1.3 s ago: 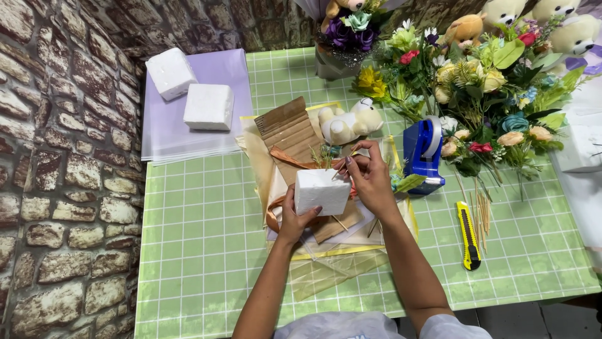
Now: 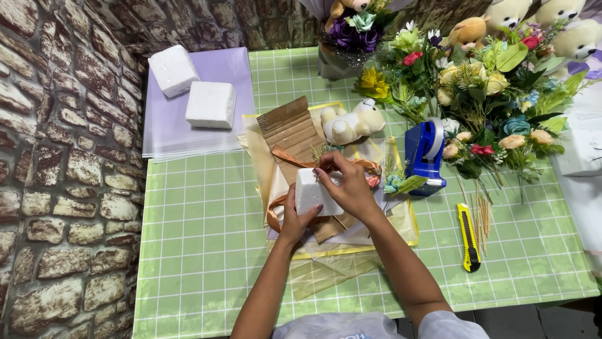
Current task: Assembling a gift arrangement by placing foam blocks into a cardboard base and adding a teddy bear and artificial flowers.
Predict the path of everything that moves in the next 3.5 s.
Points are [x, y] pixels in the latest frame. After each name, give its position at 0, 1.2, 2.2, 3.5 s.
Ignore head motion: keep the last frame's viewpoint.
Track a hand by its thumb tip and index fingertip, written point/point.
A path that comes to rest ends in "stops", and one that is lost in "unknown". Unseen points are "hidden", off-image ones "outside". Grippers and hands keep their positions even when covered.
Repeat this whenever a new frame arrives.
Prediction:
white foam block: [318, 192] [320, 190] [319, 191] [297, 180]
thin wooden skewer: [318, 175] [339, 167] [320, 172] hidden
left hand: [324, 206]/[310, 185] [321, 205]/[309, 184] [325, 207]/[311, 184] [295, 190]/[285, 183]
right hand: [316, 171]/[320, 164] [348, 152]/[347, 150] [330, 160]/[329, 160] [331, 203]/[331, 202]

